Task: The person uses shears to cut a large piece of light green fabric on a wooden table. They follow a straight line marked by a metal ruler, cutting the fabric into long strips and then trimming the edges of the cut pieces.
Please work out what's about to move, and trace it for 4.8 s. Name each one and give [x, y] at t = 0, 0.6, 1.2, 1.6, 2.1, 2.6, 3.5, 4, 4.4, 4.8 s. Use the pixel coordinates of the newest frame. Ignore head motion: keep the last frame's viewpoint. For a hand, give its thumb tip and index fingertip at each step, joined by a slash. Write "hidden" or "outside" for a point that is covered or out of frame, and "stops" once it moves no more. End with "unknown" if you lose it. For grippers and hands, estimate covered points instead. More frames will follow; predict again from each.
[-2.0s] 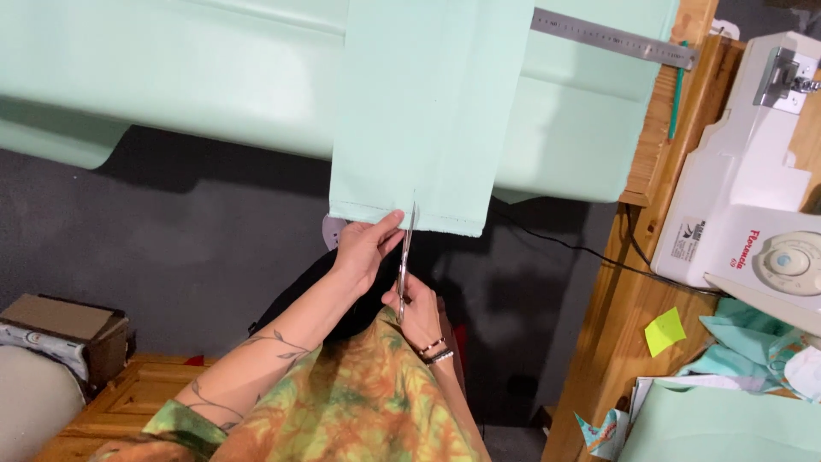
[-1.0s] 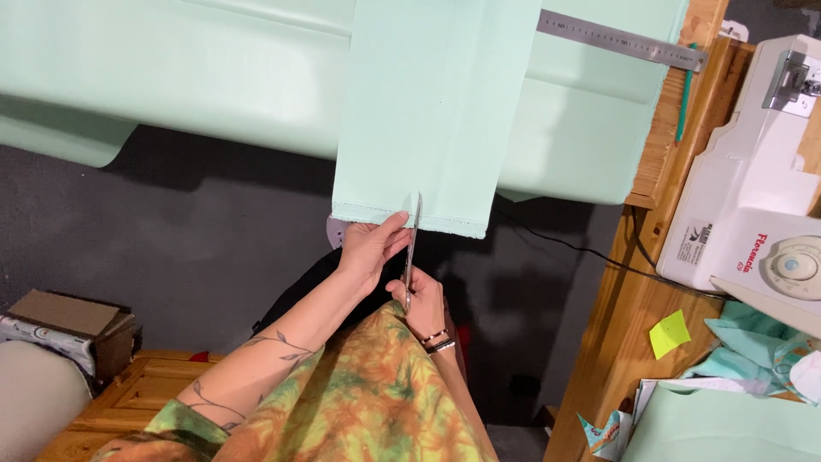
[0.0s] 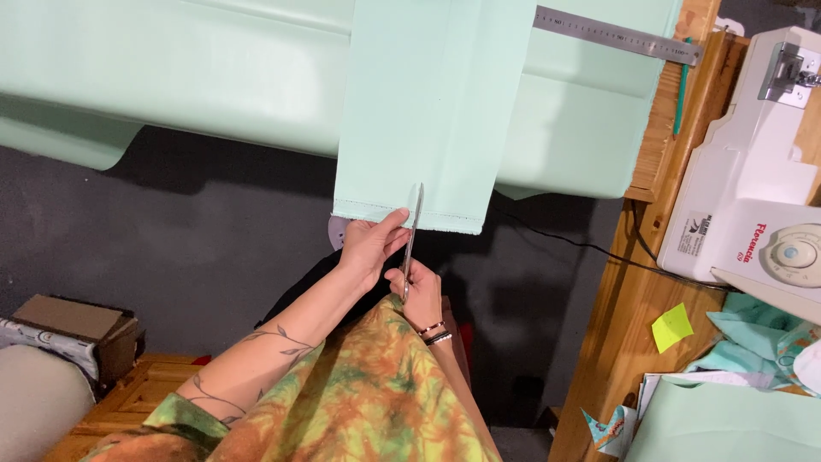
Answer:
metal shears: [412, 244] [414, 237] [414, 235] [417, 232] [422, 228] [416, 238] [414, 231] stops
left hand: [409, 211]/[394, 227] [406, 216]/[393, 233] [408, 231]/[394, 248] [406, 236]/[391, 252] [412, 249]/[399, 264] [387, 227]/[376, 234] [388, 265]/[366, 252] [387, 268]/[365, 253] [383, 270]/[367, 255] [362, 183]/[364, 185]
right hand: [386, 266]/[395, 286] [385, 259]/[396, 282] [387, 253]/[399, 282] [388, 251]/[400, 281] [394, 245]/[407, 283] [391, 255]/[403, 285] [390, 241]/[400, 261] [384, 249]/[396, 271] [381, 252]/[397, 275] [389, 251]/[404, 275]

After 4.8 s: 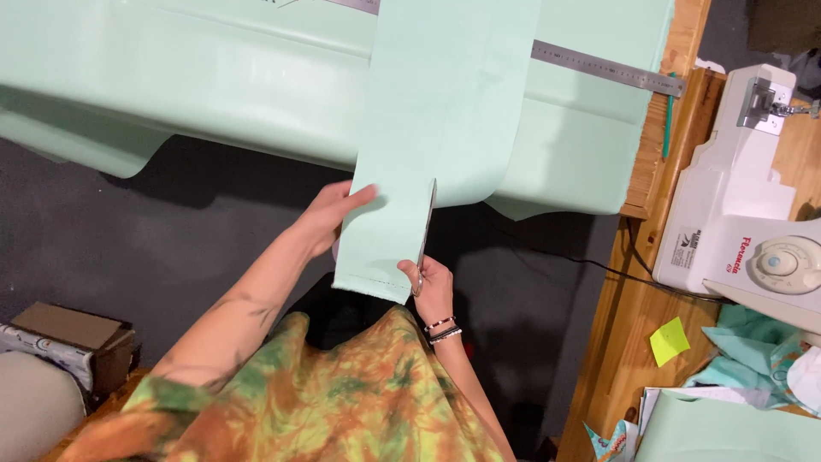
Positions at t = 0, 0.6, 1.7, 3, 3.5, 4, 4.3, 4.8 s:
metal shears: [425, 237] [428, 223] [423, 219] [425, 206] [427, 199] [425, 198] [425, 195] [422, 226]
long light green fabric strip: [439, 128] [439, 124] [437, 122] [435, 113] [438, 111] [436, 110] [435, 113] [439, 101]
left hand: [378, 190]/[379, 194] [400, 203]/[385, 198] [390, 225]/[376, 214] [382, 262]/[370, 237] [383, 271]/[364, 236] [378, 277]/[361, 241] [376, 288]/[364, 255] [387, 174]/[383, 171]
right hand: [398, 258]/[412, 282] [404, 239]/[420, 265] [398, 237]/[414, 261] [402, 225]/[414, 248] [405, 219]/[418, 243] [398, 219]/[414, 244] [399, 214]/[414, 240] [396, 224]/[408, 252]

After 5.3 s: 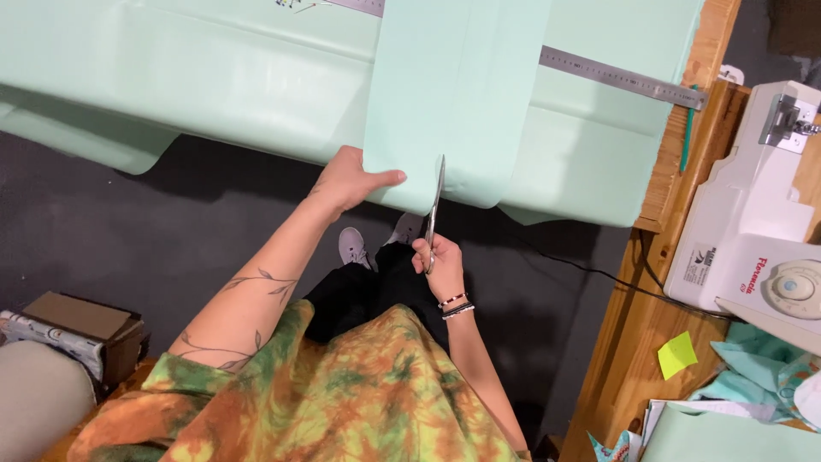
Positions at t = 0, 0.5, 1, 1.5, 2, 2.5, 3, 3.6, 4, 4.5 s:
metal shears: [434, 216] [430, 215] [429, 219] [429, 218] [432, 209] [433, 199] [437, 191] [437, 177] [439, 168] [442, 158]
long light green fabric strip: [453, 105] [448, 106] [446, 107] [443, 108] [445, 109] [444, 107] [445, 104] [441, 88] [446, 76] [450, 52]
left hand: [411, 177]/[384, 176] [405, 195]/[389, 190] [402, 204]/[385, 200] [395, 226]/[378, 215] [395, 240]/[378, 229] [394, 250]/[380, 238] [390, 256]/[376, 243] [384, 255]/[375, 243] [393, 246]/[378, 236] [385, 78]/[371, 65]
right hand: [409, 235]/[416, 262] [403, 231]/[412, 259] [402, 240]/[412, 269] [400, 235]/[411, 265] [405, 228]/[416, 258] [409, 218]/[417, 248] [414, 209]/[421, 238] [414, 197]/[423, 224] [411, 190]/[426, 219] [422, 178]/[424, 207]

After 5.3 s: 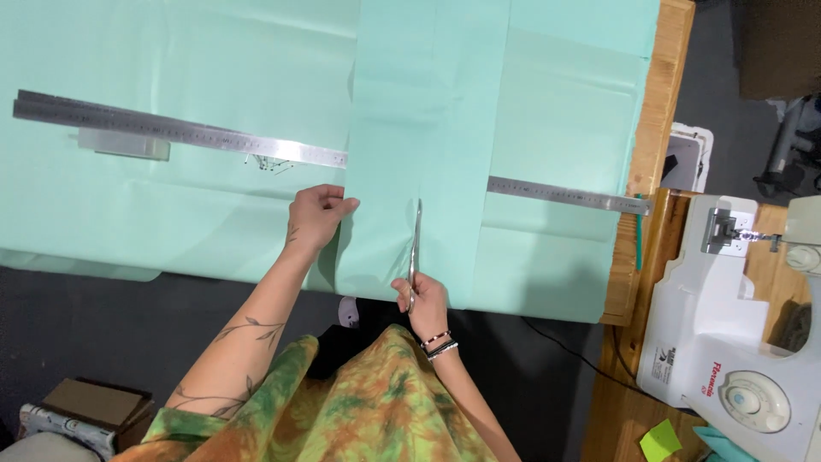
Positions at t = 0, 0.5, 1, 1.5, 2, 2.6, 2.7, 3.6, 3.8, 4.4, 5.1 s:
metal shears: [414, 254] [416, 245] [417, 238] [417, 220] [421, 197] [422, 175] [422, 175] [421, 159] [423, 153] [421, 141] [425, 123]
long light green fabric strip: [418, 157] [420, 153] [420, 140] [422, 132] [421, 128] [420, 120] stops
right hand: [389, 275]/[400, 302] [394, 262]/[400, 288] [392, 258]/[400, 284] [390, 235]/[404, 268] [399, 214]/[406, 248] [399, 193]/[407, 227] [397, 193]/[408, 227] [398, 174]/[407, 207] [400, 169]/[410, 201] [399, 157]/[411, 189] [405, 138]/[417, 172]

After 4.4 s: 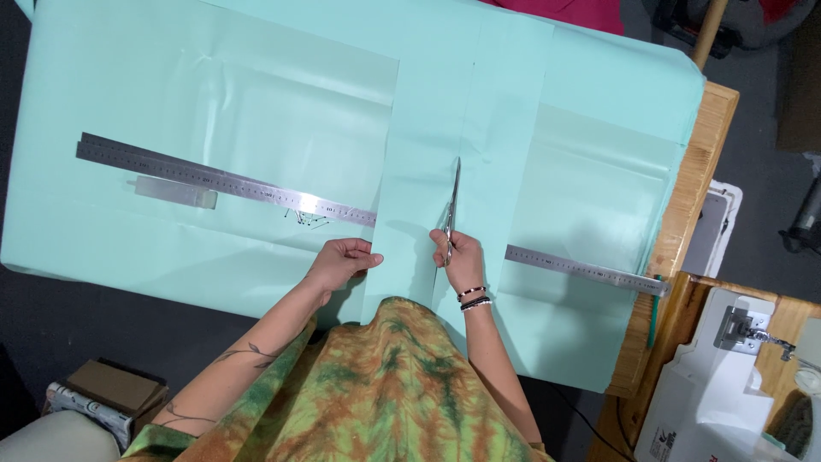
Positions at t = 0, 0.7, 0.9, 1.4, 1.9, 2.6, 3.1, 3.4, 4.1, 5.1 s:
metal shears: [452, 212] [457, 193] [459, 183] [461, 180] [464, 166] [459, 166] [459, 169] [460, 170] [468, 133] [472, 114]
left hand: [381, 259]/[375, 256] [381, 258]/[375, 256] [380, 259]/[374, 257] [382, 260]/[375, 258] [417, 102]/[405, 111] [411, 93]/[404, 90] stops
right hand: [429, 224]/[437, 256] [436, 206]/[444, 239] [439, 195]/[444, 229] [439, 192]/[446, 225] [444, 177]/[446, 211] [437, 185]/[436, 204] [437, 187]/[436, 202] [437, 189]/[436, 204] [447, 149]/[445, 174] [454, 124]/[453, 157]

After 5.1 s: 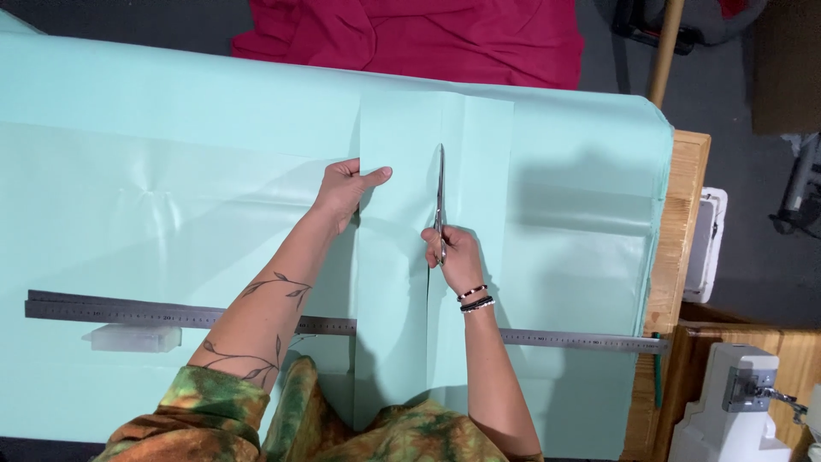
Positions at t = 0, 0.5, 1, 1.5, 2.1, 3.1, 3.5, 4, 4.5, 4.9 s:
metal shears: [440, 207] [440, 207] [441, 191] [442, 177] [444, 167] [443, 149] [473, 157] [535, 302] [516, 306] [522, 347]
long light green fabric strip: [417, 259] [417, 259] [419, 259] [420, 256] [420, 256] [420, 254] [418, 250] [426, 264] [449, 322] [482, 322]
left hand: [381, 176]/[373, 171] [380, 175]/[373, 171] [383, 174]/[376, 169] [382, 175]/[376, 171] [383, 174]/[376, 172] [383, 175]/[376, 173] [383, 175]/[377, 171] [399, 238]/[374, 215] [443, 298]/[441, 277] [483, 217]/[465, 174]
right hand: [422, 222]/[427, 252] [421, 228]/[423, 247] [422, 210]/[426, 236] [423, 197]/[425, 220] [423, 186]/[427, 209] [423, 165]/[431, 195] [443, 183]/[449, 207] [498, 310]/[515, 322] [467, 319]/[491, 310] [484, 367]/[508, 364]

